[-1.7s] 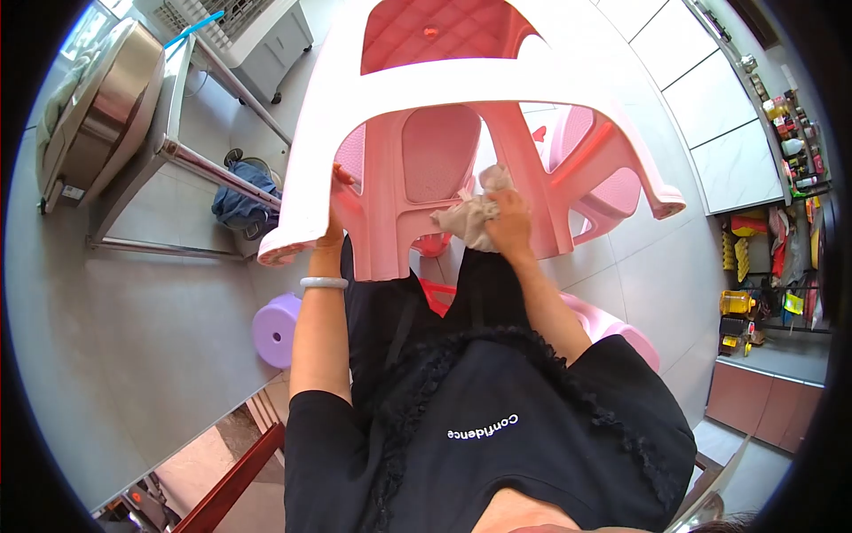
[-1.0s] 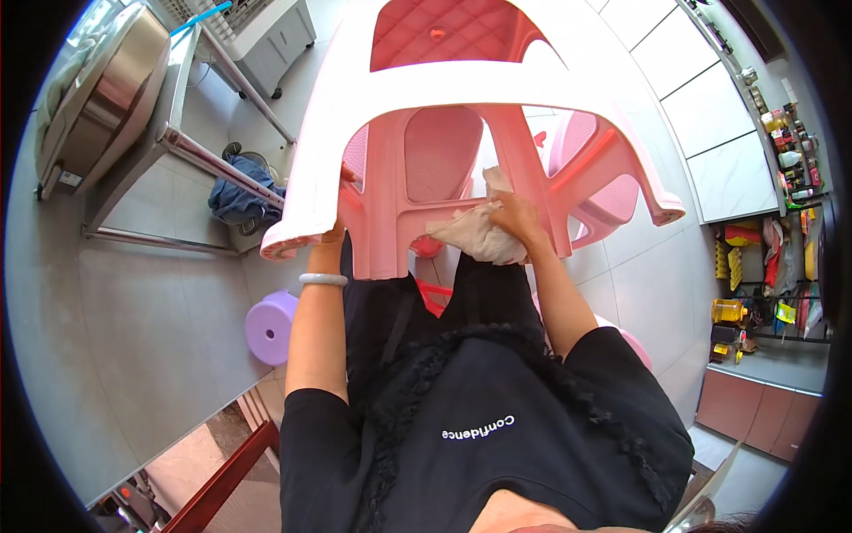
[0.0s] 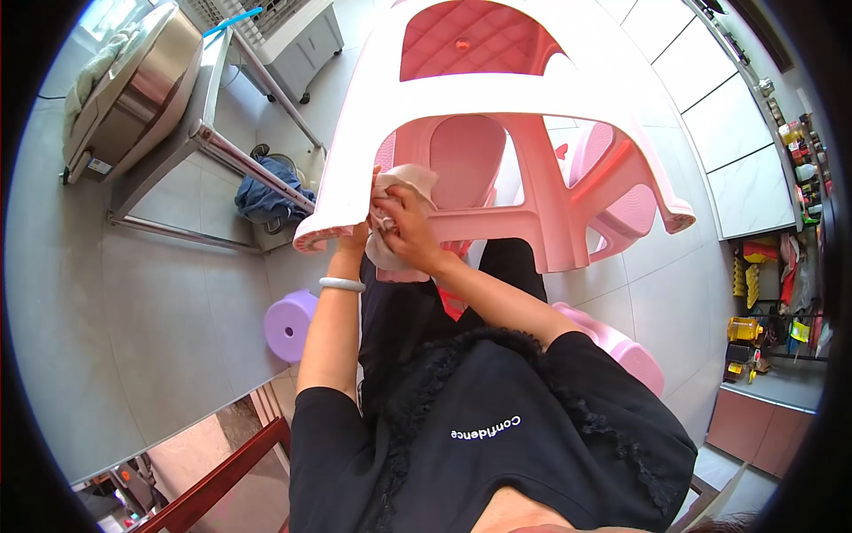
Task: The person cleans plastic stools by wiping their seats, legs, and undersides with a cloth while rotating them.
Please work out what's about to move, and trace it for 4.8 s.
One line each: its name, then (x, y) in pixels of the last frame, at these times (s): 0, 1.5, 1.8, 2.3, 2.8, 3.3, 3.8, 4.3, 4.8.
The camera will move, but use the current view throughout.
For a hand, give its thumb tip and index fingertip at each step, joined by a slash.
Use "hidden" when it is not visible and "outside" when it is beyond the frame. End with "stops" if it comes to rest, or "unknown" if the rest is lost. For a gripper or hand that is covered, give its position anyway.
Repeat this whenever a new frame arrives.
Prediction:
pink plastic stool: (477, 120) (481, 122) (477, 121) (473, 125) (475, 124) (477, 122) (483, 119) (497, 122) (500, 135)
beige cleaning cloth: (399, 220) (408, 261) (413, 191) (413, 246) (401, 251) (427, 252) (492, 253) (562, 227) (486, 246)
left hand: (360, 180)/(373, 166) (341, 168)/(334, 158) (340, 166)/(336, 155) (344, 171)/(347, 157) (341, 167)/(338, 155) (344, 164)/(342, 149) (345, 166)/(339, 157) (365, 145)/(376, 140) (511, 53)/(475, 34)
right hand: (387, 226)/(379, 197) (400, 284)/(386, 270) (408, 155)/(405, 138) (410, 277)/(399, 254) (400, 274)/(387, 261) (436, 246)/(438, 223) (509, 252)/(513, 217) (584, 218)/(586, 200) (516, 223)/(508, 210)

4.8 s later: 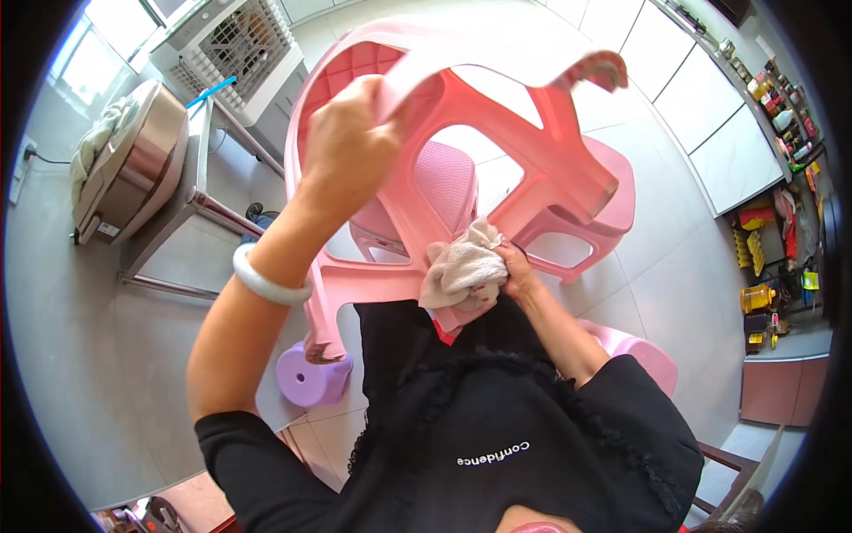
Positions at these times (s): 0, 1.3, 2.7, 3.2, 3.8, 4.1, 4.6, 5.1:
pink plastic stool: (446, 167) (449, 185) (446, 182) (450, 187) (455, 196) (457, 192) (449, 185) (446, 178)
beige cleaning cloth: (463, 270) (468, 145) (447, 138) (391, 183) (428, 317) (444, 126) (443, 127) (394, 91)
left hand: (414, 97)/(390, 87) (361, 129)/(345, 93) stops
right hand: (488, 245)/(479, 234) (473, 148)/(484, 137) (435, 158)/(434, 142) (372, 216)/(376, 205) (418, 296)/(411, 286) (456, 130)/(459, 118) (449, 111)/(453, 101) (355, 95)/(359, 84)

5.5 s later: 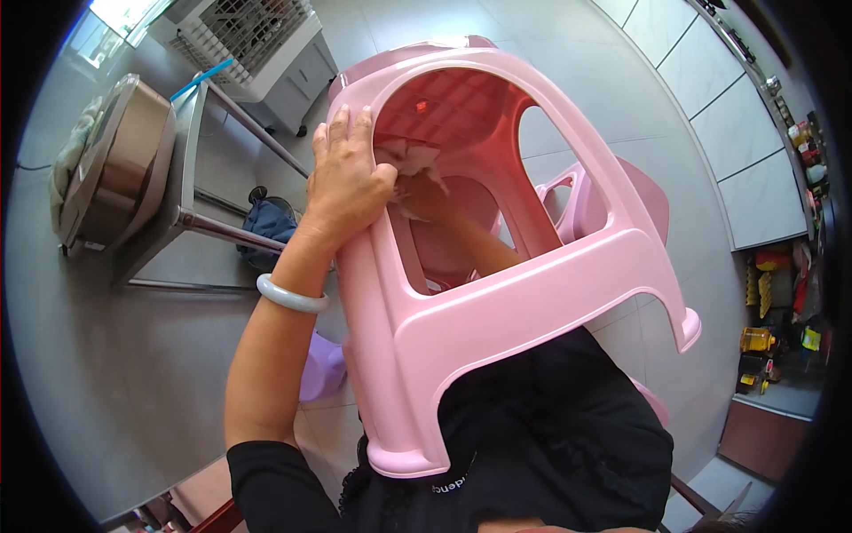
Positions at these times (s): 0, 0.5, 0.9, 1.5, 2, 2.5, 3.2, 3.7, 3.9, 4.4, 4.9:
pink plastic stool: (477, 240) (479, 249) (482, 258) (484, 250) (478, 238) (453, 249) (457, 255) (449, 253) (450, 249) (446, 252) (459, 253)
beige cleaning cloth: (410, 167) (458, 162) (489, 242) (495, 203) (457, 201) hidden hidden hidden hidden (550, 277) (547, 306)
right hand: (397, 194)/(393, 175) (478, 172)/(474, 157) (522, 283)/(527, 264) (506, 189)/(507, 179) (415, 178)/(420, 164) (428, 262)/(427, 242) (465, 265)/(464, 246) (474, 247)/(473, 227) (482, 246)/(481, 227) (529, 275)/(530, 256) (565, 309)/(571, 292)

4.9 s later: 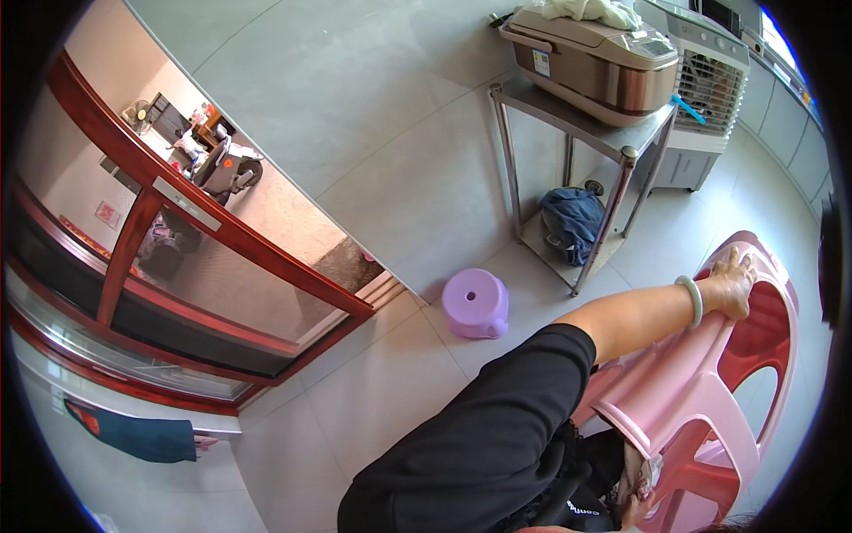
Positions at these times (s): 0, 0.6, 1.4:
pink plastic stool: (706, 386) (715, 385) (732, 400)
beige cleaning cloth: (636, 476) (648, 467) (651, 457)
left hand: (738, 310)/(748, 274) (740, 297)/(744, 266) (768, 328)/(747, 359)
right hand: (640, 489)/(652, 486) (657, 497)/(678, 486) (678, 467)/(686, 457)

